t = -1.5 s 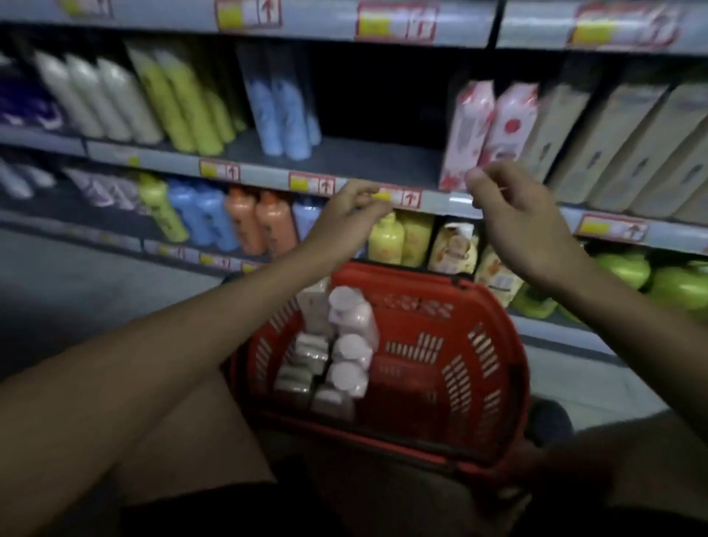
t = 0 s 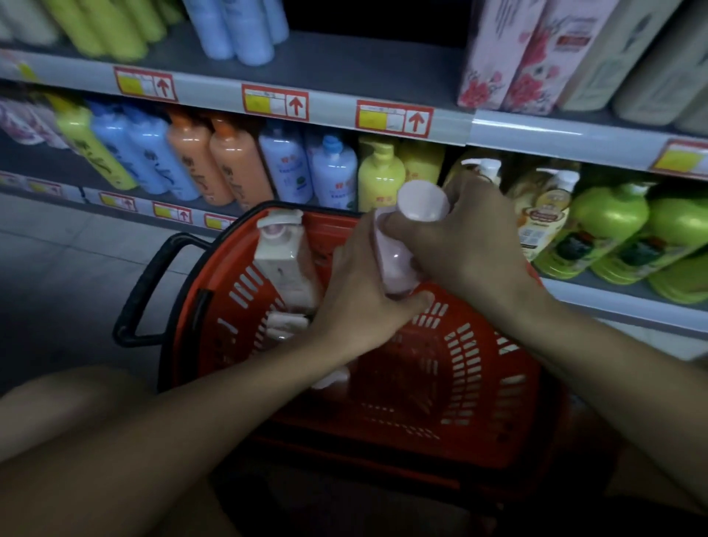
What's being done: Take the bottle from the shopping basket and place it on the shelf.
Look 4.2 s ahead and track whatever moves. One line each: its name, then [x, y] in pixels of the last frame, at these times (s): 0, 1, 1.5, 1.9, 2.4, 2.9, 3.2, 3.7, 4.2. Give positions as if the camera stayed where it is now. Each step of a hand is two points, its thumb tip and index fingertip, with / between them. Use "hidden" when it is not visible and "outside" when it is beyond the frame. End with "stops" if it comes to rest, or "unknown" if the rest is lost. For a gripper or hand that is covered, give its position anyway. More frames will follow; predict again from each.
pink pump bottle: [403, 244] [509, 181] hidden hidden hidden hidden hidden hidden hidden
left hand: [430, 292]/[396, 207] [418, 163]/[440, 127] unknown
right hand: [386, 210]/[441, 214] [458, 209]/[462, 175] unknown

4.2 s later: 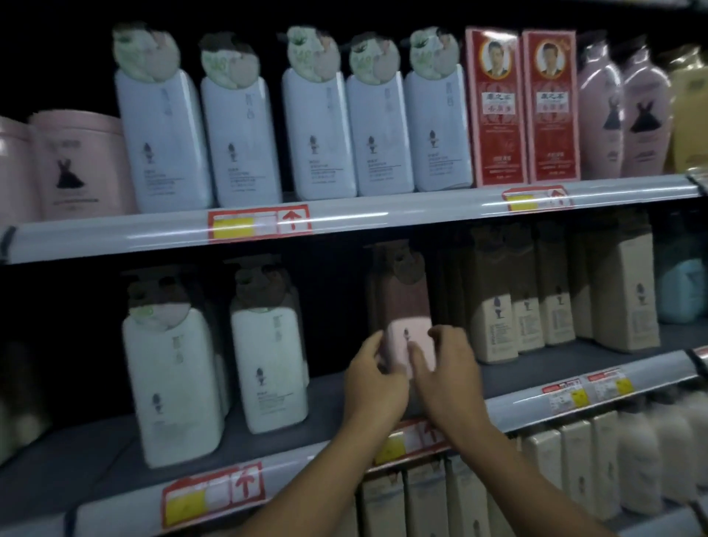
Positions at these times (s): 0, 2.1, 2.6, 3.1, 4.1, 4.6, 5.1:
pink pump bottle: [406, 316] hidden hidden hidden [392, 310] stops
pink pump bottle: hidden hidden outside outside outside [425, 406] [429, 316]
right hand: [410, 346]/[427, 337] outside outside unknown

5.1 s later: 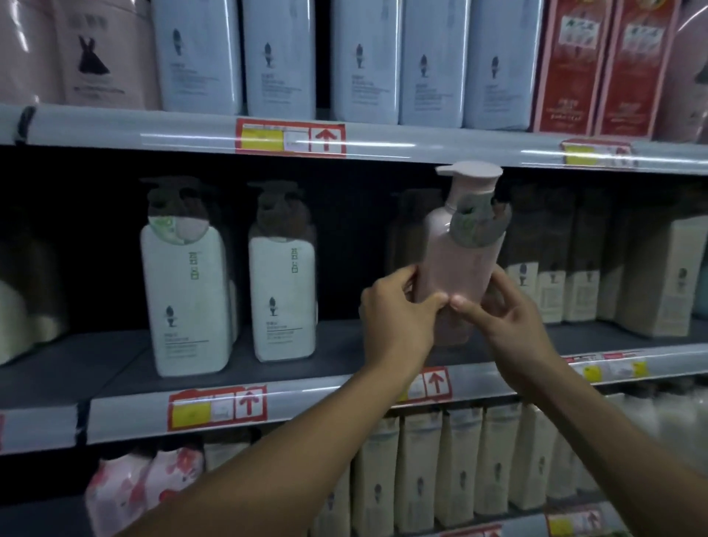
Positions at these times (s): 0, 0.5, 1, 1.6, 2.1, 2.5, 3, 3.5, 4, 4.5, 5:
pink pump bottle: [460, 264] [453, 278] stops
left hand: [449, 294]/[432, 267] [441, 319]/[426, 281] [432, 313]/[414, 286] outside/[107, 527] outside outside outside outside outside outside outside/[64, 533]
right hand: [452, 301]/[464, 263] [462, 298]/[465, 275] [491, 285]/[492, 284] [118, 533]/outside outside unknown

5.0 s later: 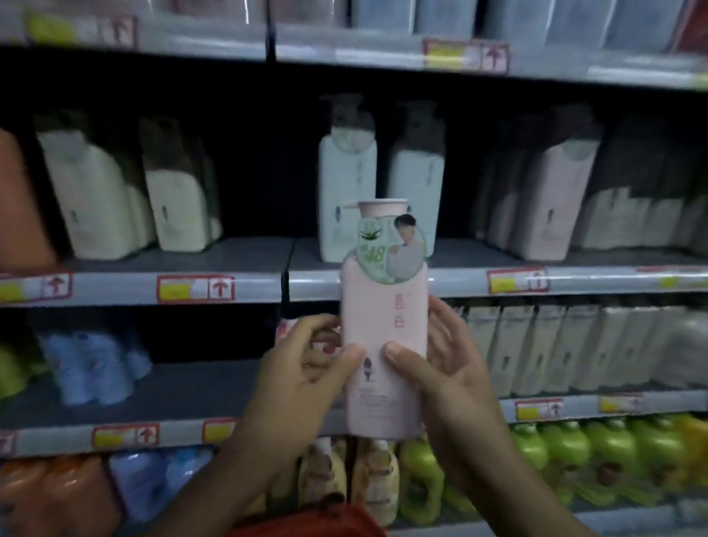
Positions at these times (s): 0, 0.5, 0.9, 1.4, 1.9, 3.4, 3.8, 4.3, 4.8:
pink pump bottle: [385, 335] [502, 201] [479, 196] [483, 198] [486, 193] [471, 194] [468, 192] [468, 187] [466, 194]
left hand: [365, 346]/[349, 320] [491, 222]/[486, 192] [482, 209]/[478, 198] [480, 240]/[475, 199] [489, 224]/[480, 188] [482, 221]/[475, 208] [477, 224]/[470, 208] [479, 221]/[475, 207] [400, 255]/[407, 248]
right hand: [385, 353]/[417, 301] [515, 203]/[537, 174] [495, 198]/[508, 167] [498, 198]/[522, 169] [494, 234]/[502, 200] [443, 272]/[449, 234] [444, 259]/[449, 233] [470, 219]/[465, 210] [414, 284]/[407, 266]

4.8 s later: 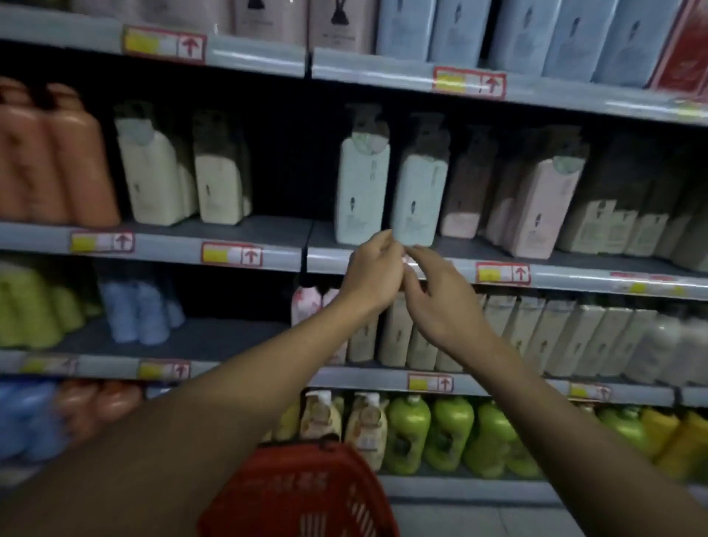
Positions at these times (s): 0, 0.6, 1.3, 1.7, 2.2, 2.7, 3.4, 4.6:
pink pump bottle: hidden outside outside [239, 511] [239, 485] [242, 459] [302, 412] [486, 193]
left hand: [396, 242]/[404, 238] outside outside outside/[235, 487] [262, 477]/[270, 457] [249, 451]/[235, 428] [302, 422]/[295, 388] [470, 233]/[465, 233]
right hand: [405, 266]/[402, 253] outside outside [256, 433]/[263, 442] [246, 443]/[235, 464] [238, 442]/[246, 455] [261, 465]/[320, 415] [451, 217]/[496, 201]

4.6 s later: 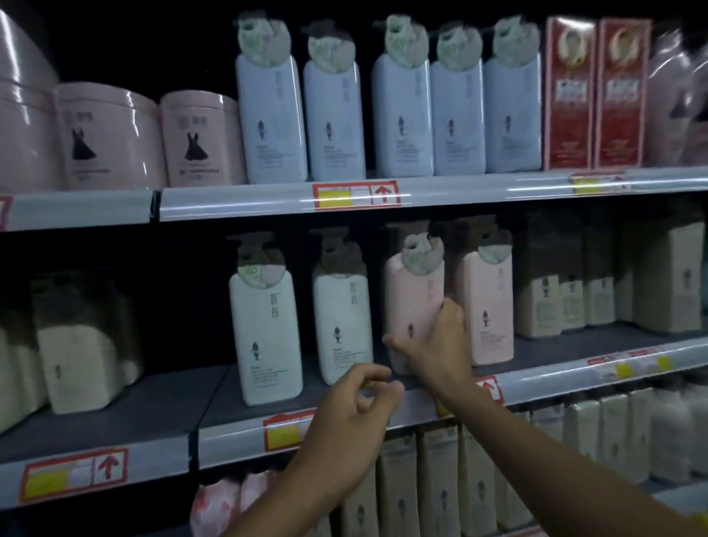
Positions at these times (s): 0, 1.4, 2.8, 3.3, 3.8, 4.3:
left hand: [402, 378]/[399, 371] [376, 391]/[383, 390] outside outside outside outside
right hand: [385, 337]/[432, 306] [400, 367]/[397, 350] outside outside outside outside

